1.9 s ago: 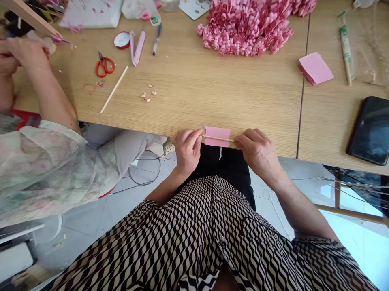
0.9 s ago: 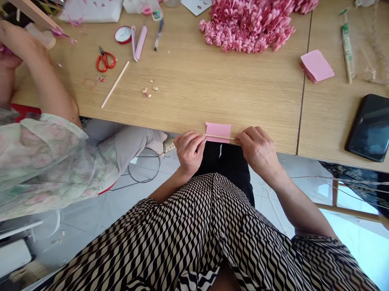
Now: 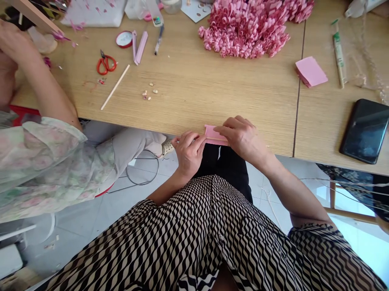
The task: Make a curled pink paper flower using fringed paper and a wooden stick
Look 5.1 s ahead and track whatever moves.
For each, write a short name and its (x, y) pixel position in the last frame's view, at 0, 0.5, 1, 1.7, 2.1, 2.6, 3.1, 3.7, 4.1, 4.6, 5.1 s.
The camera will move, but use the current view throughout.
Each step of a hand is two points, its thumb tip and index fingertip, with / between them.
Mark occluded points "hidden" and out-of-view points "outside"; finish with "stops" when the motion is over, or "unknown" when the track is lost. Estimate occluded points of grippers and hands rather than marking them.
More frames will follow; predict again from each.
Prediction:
left hand: (205, 139)/(208, 138) (208, 138)/(209, 137) (208, 136)/(209, 138) (203, 143)/(206, 141) (204, 141)/(206, 139) (204, 137)/(208, 137) (204, 136)/(209, 135) (204, 139)/(210, 137) (204, 138)/(209, 137) (209, 140)/(212, 130) (203, 135)/(207, 126)
right hand: (228, 132)/(220, 133) (215, 129)/(212, 128) (220, 137)/(218, 140) (222, 138)/(219, 143) (222, 138)/(219, 143) (226, 139)/(222, 140) (230, 141)/(225, 140) (214, 127)/(210, 127) (213, 128)/(210, 127) (211, 131)/(210, 128) (214, 135)/(212, 137)

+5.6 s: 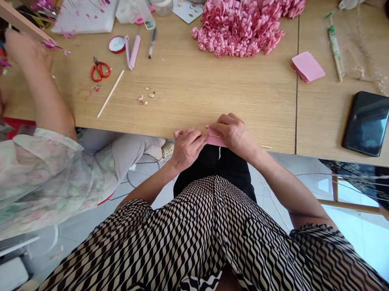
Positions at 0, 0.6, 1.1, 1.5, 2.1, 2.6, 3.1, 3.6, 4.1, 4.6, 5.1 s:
thin wooden stick: (236, 141) (236, 141) (236, 140) (236, 139) (237, 138) (237, 137) (235, 137) (236, 136) stops
left hand: (206, 140)/(209, 134) (209, 142)/(210, 132) (210, 140)/(211, 130) (209, 138)/(211, 128) (210, 140)/(213, 130) (217, 141)/(212, 128) (216, 140)/(212, 127) (216, 139)/(213, 127) (216, 138)/(213, 127) stops
right hand: (212, 130)/(210, 130) (211, 129)/(211, 132) (211, 129)/(211, 131) (215, 132)/(215, 138) (211, 127)/(212, 131) (217, 122)/(212, 124) (221, 122)/(213, 121) (221, 122)/(213, 120) (221, 122)/(213, 120) (221, 122)/(213, 121) (222, 128)/(219, 127)

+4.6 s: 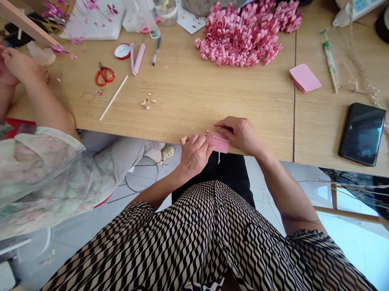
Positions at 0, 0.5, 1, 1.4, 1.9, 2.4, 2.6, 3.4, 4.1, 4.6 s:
fringed pink paper piece: (219, 143) (219, 143) (216, 142) (216, 142) (217, 145) (217, 145) (217, 145) (216, 137) (212, 137) (207, 138)
thin wooden stick: (235, 141) (236, 139) (237, 142) (239, 139) (242, 141) (242, 142) (242, 142) (255, 142) (245, 135) (226, 128)
left hand: (215, 143)/(213, 132) (215, 141)/(212, 132) (209, 132)/(210, 132) (212, 132)/(210, 133) (213, 133)/(211, 134) (213, 133)/(212, 134) (214, 133)/(212, 135) (207, 130)/(211, 126) (202, 126)/(204, 121) (202, 125)/(205, 125)
right hand: (221, 128)/(213, 127) (222, 134)/(219, 133) (225, 136)/(223, 139) (228, 134)/(223, 138) (230, 137)/(224, 139) (230, 138)/(224, 140) (231, 138)/(225, 140) (243, 137)/(235, 135) (226, 132)/(224, 131) (206, 127)/(209, 129)

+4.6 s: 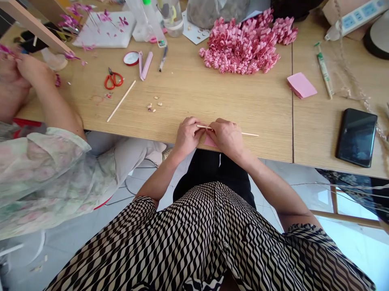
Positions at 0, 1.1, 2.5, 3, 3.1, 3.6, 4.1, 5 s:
fringed pink paper piece: (210, 140) (216, 138) (216, 140) (217, 141) stops
thin wooden stick: (228, 131) (242, 131) (238, 151) (238, 152) stops
left hand: (205, 128)/(208, 128) (208, 128)/(208, 127) (205, 151)/(205, 151) (207, 152)/(207, 152) stops
right hand: (209, 129)/(212, 131) (225, 127)/(222, 127) (225, 147)/(218, 148) (226, 149)/(219, 150) (225, 150)/(219, 151) (226, 150)/(220, 152) stops

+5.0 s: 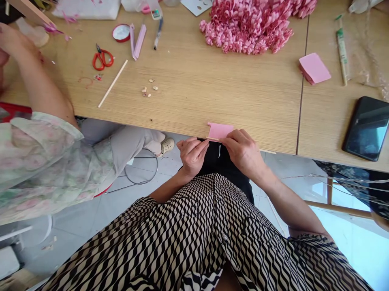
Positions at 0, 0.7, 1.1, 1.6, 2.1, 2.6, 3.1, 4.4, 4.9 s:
left hand: (207, 143)/(209, 141) (208, 143)/(210, 139) (212, 144)/(212, 137) (214, 143)/(212, 133) (213, 144)/(211, 136) (213, 144)/(211, 136) (212, 143)/(212, 136) (211, 139)/(212, 133) (215, 137)/(216, 128)
right hand: (228, 142)/(221, 144) (229, 141)/(220, 144) (229, 139)/(220, 138) (224, 130)/(215, 128) (220, 130)/(216, 130) (218, 130)/(215, 128) (220, 128)/(216, 128) (229, 136)/(223, 140) (233, 136)/(227, 136)

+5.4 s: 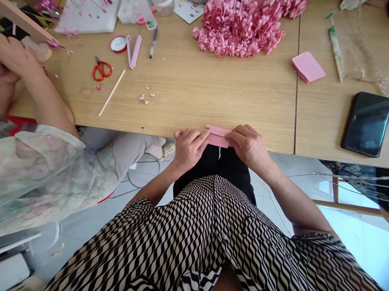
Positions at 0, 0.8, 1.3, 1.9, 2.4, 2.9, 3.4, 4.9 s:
left hand: (208, 139)/(211, 131) (211, 140)/(212, 130) (214, 139)/(214, 129) (214, 139)/(214, 129) stops
right hand: (232, 136)/(226, 141) (233, 134)/(225, 137) (235, 132)/(228, 130) (245, 128)/(242, 123) (247, 130)/(244, 124) (245, 130)/(241, 125) (245, 131)/(241, 125) (224, 140)/(213, 133)

